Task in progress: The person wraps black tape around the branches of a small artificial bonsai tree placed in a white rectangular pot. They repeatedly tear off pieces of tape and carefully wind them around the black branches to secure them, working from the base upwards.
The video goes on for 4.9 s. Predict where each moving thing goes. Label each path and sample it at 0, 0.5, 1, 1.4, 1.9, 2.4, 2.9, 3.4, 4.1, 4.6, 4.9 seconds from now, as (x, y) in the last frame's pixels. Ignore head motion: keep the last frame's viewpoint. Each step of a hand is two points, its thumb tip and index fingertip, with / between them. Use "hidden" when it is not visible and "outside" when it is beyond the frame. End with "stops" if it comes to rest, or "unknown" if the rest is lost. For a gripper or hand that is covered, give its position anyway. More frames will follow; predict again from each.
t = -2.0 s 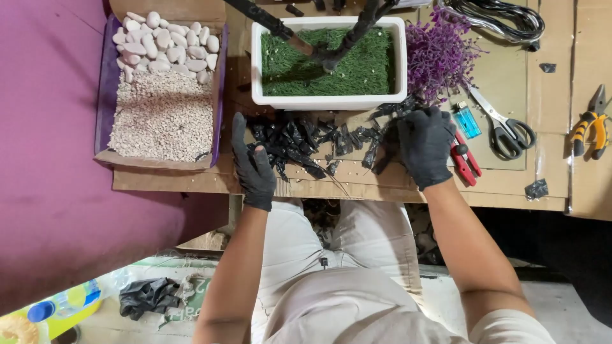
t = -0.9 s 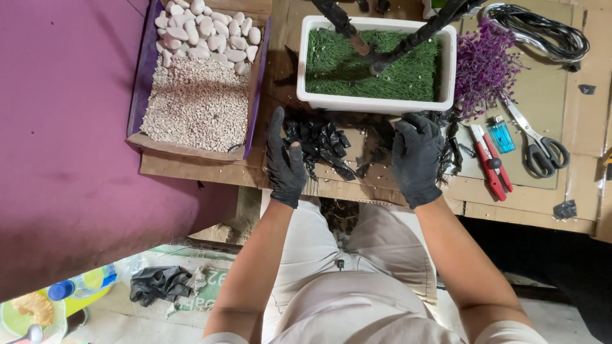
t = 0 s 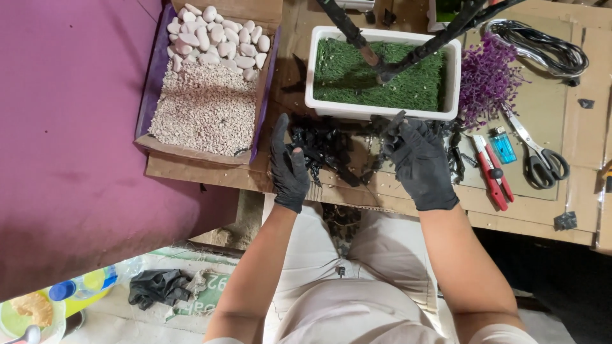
left hand: (296, 145)/(284, 119) (296, 150)/(287, 122) (289, 155)/(281, 124) (288, 151)/(282, 122) (287, 149)/(280, 121) (324, 157)/(314, 128) (291, 172)/(289, 154) (319, 159)/(316, 140) (320, 147)/(319, 137) (319, 146)/(319, 131) (323, 153)/(324, 127)
right hand: (402, 124)/(401, 127) (438, 147)/(429, 153) (345, 182)/(360, 165) (364, 163)/(367, 156) (415, 145)/(420, 141) (454, 143)/(455, 136) (440, 149)/(442, 139) (378, 169)/(378, 157) (335, 150)/(346, 145) (342, 141)/(344, 141) (370, 136)/(370, 140)

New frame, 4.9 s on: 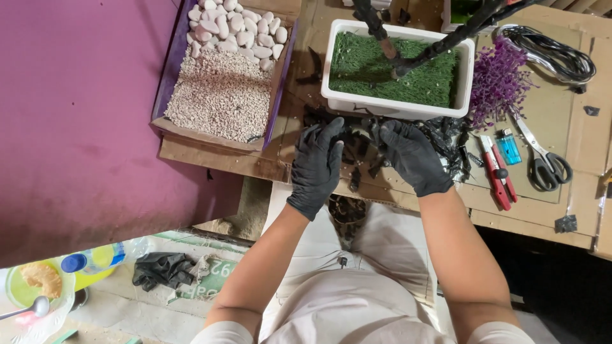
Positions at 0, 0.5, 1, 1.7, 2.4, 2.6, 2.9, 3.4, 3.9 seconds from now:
long black tape strip: hidden (391, 145) (416, 151) (414, 159) (427, 139) (422, 153) (412, 143) (405, 159) (375, 155)
left hand: (337, 143)/(340, 117) (386, 123)/(381, 119) (320, 116)/(310, 89) (408, 163)/(412, 152) (327, 124)/(319, 110) (299, 122)/(295, 105) (291, 125)/(290, 110) (301, 140)/(305, 129) (330, 147)/(331, 128)
right hand: (383, 128)/(382, 133) (394, 139)/(385, 143) (420, 132)/(417, 130) (425, 159)/(422, 151) (551, 151)/(548, 157) (567, 162)/(557, 164) (542, 160)/(537, 158) (518, 163)/(528, 159) (404, 167)/(408, 156)

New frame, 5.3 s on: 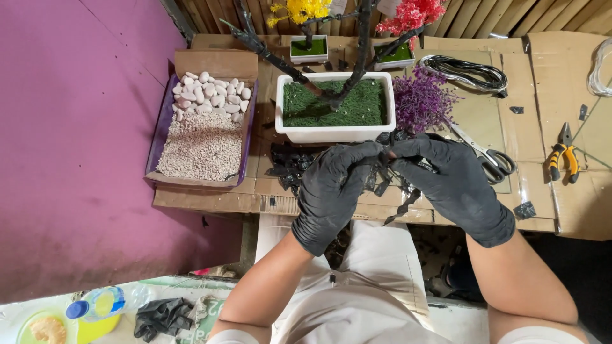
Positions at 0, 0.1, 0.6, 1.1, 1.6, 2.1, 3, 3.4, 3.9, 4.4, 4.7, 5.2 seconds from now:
long black tape strip: (384, 159) (383, 158) (370, 158) (367, 175) (365, 183) (410, 167) (394, 131) (384, 140) (401, 147) (386, 139) (364, 139) (367, 146)
left hand: (371, 162)/(374, 142) (361, 157)/(364, 133) (368, 160)/(364, 146) (363, 167)/(363, 162) (364, 178)/(365, 169) (326, 130)/(326, 129) (354, 128)/(363, 113) (372, 151)/(381, 141) (381, 180)/(388, 170) (337, 161)/(339, 152) (321, 161)/(322, 156) (307, 150)/(306, 143)
right hand: (394, 161)/(392, 151) (393, 161)/(390, 152) (373, 166)/(372, 151) (372, 178)/(367, 166) (366, 185)/(364, 175) (417, 148)/(416, 148) (399, 124)/(405, 119) (395, 117)/(400, 116) (428, 98)/(435, 97) (428, 107)/(435, 100) (417, 145)/(412, 121) (441, 143)/(441, 140)

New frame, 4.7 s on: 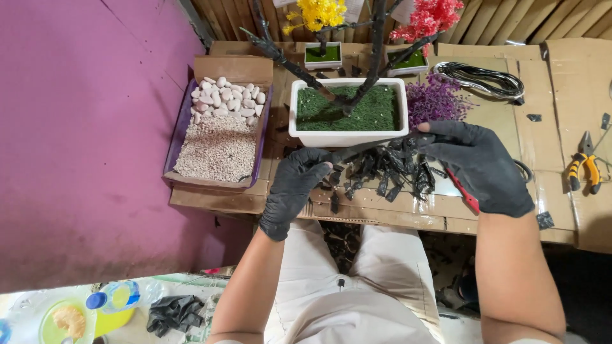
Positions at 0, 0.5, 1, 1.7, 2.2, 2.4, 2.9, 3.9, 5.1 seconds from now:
long black tape strip: (375, 144) (378, 152) (351, 132) (326, 114) (322, 94) (321, 90) (323, 83) (316, 83) (310, 94)
left hand: (331, 165)/(332, 160) (319, 154)/(318, 147) (346, 127)/(343, 123) (318, 108)/(319, 103) (307, 94)/(305, 91) (305, 89)/(303, 86) (310, 86)/(308, 83) (299, 73)/(305, 72) (302, 89)/(303, 82)
right hand: (428, 151)/(423, 127) (453, 150)/(452, 147) (381, 120)/(389, 86) (331, 114)/(332, 109) (336, 92)/(337, 86) (337, 88)/(338, 82) (338, 70)/(338, 71) (323, 79)/(323, 79) (303, 99)/(311, 99)

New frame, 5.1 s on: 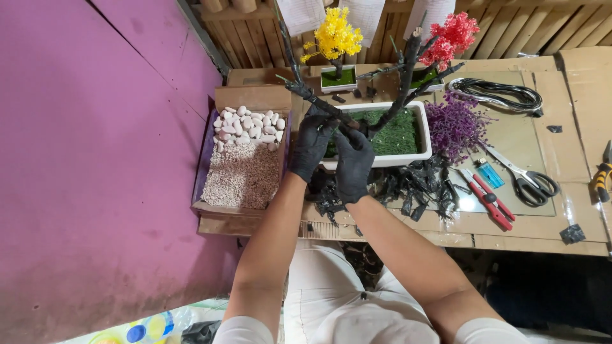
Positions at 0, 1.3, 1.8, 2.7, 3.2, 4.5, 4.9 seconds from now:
long black tape strip: (339, 122) (357, 130) (355, 122) (357, 121) (353, 118) (350, 138) (352, 134)
left hand: (331, 117)/(331, 111) (321, 121)/(324, 110) (317, 125)/(319, 115) (349, 99)/(360, 103) (344, 108)/(354, 108) (346, 141)/(348, 140) (357, 121)/(346, 118)
right hand: (333, 128)/(340, 127) (377, 150)/(374, 141) (380, 124)/(378, 116) (373, 126)/(375, 121) (384, 118)/(376, 110) (347, 135)/(344, 133) (345, 132)/(342, 138)

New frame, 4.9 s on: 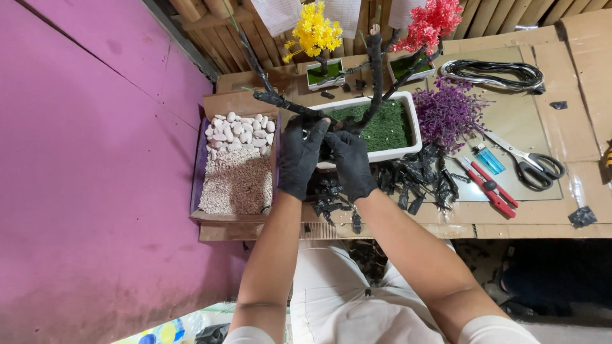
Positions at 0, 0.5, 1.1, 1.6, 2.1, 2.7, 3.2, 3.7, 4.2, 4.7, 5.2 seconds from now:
long black tape strip: (328, 132) (326, 132) (322, 108) (321, 106) (320, 105) (318, 123) (317, 127) (319, 121) (329, 113) (337, 95) (333, 97)
left hand: (330, 119)/(322, 116) (333, 120)/(322, 111) (307, 113)/(308, 108) (310, 97)/(317, 85) (323, 109)/(319, 96) (314, 129)/(313, 128) (310, 135)/(309, 135) (311, 121)/(316, 116) (318, 117)/(320, 112) (332, 116)/(323, 109) (331, 118)/(320, 107)
right hand: (321, 131)/(319, 137) (325, 148)/(318, 145) (335, 98)/(326, 100) (338, 91)/(331, 89) (340, 90)/(331, 87) (327, 163)/(329, 145) (307, 141)/(302, 132) (317, 124)/(318, 126) (343, 114)/(341, 113) (345, 128)/(349, 111) (334, 96)/(333, 95)

